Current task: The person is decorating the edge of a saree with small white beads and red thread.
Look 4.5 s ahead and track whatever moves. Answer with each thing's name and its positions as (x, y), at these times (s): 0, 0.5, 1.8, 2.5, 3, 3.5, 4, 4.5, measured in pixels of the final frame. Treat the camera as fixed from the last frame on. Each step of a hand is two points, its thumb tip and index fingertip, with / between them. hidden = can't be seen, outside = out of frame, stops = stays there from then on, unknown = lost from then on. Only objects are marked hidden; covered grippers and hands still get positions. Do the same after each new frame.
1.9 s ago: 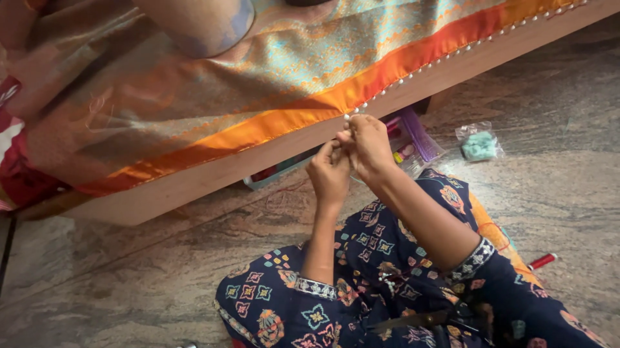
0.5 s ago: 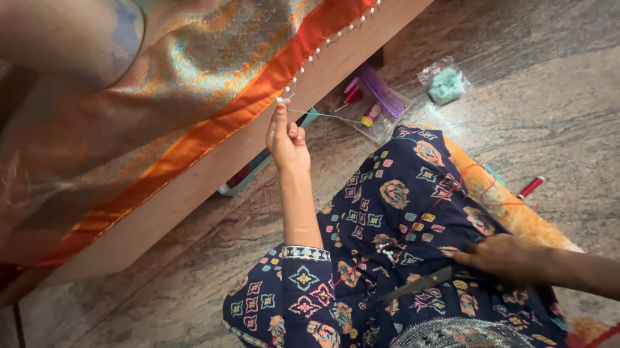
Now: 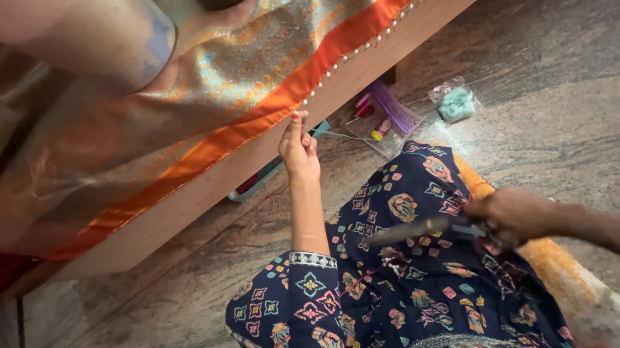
black-handled metal scissors: (441, 225) (406, 124) (434, 269) (453, 282) stops
teal thread: (347, 136) (340, 142) (353, 151) (332, 210) stops
red thread with needle: (373, 271) (373, 271) (373, 271) (392, 233) (352, 237) (351, 274) (377, 246) (415, 232)
left hand: (294, 117)/(300, 114) (309, 129)/(313, 128) (305, 157)/(300, 148) (379, 241)/(374, 234) (258, 259)/(255, 259) outside (308, 265)/(303, 256) (367, 240)/(362, 236)
right hand: (491, 243)/(479, 223) (432, 163)/(455, 142) (489, 271)/(461, 255) (425, 216)/(414, 207) (459, 210)/(453, 206) (465, 192)/(462, 186) (468, 217)/(465, 213) (483, 213)/(491, 211)

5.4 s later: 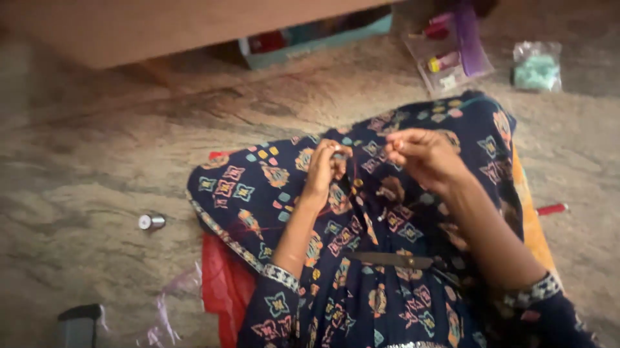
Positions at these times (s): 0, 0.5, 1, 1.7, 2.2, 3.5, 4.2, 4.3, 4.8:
red thread with needle: (358, 179) (357, 193) (360, 197) (361, 196) (360, 198) (405, 66) outside outside outside
small white bead: (337, 148) (353, 153) (353, 158) (355, 159) (355, 162) (385, 68) hidden hidden hidden
left hand: (332, 148)/(338, 149) (348, 157)/(355, 154) (345, 159)/(356, 159) (347, 159)/(356, 162) (347, 163)/(355, 168) (370, 46)/(371, 52) outside outside outside
right hand: (398, 147)/(390, 141) (368, 169)/(365, 160) (367, 167)/(365, 161) (368, 169)/(365, 163) (370, 171)/(366, 163) (470, 5)/(463, 5) outside outside outside

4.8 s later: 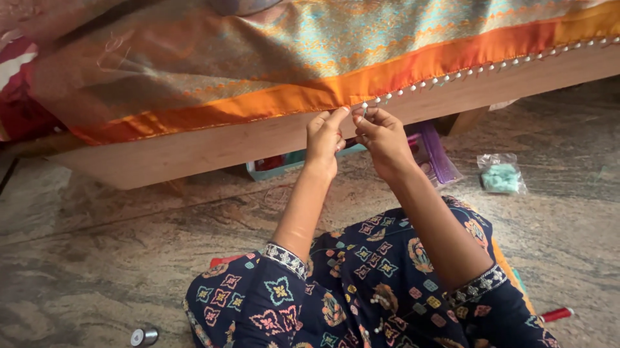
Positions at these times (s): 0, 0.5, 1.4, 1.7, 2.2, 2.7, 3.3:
red thread with needle: (352, 119) (352, 117) (350, 110) (356, 122) (410, 111) (448, 177) (344, 147)
left hand: (345, 108)/(342, 118) (345, 106)/(341, 118) (344, 107)/(345, 110) (347, 103)/(349, 106) (351, 125)/(359, 127) (351, 140)/(359, 140) (339, 194)/(348, 193)
right hand: (358, 117)/(357, 115) (355, 117)/(356, 114) (360, 108)/(364, 107) (372, 100)/(377, 96) (499, 116)/(500, 117) unknown

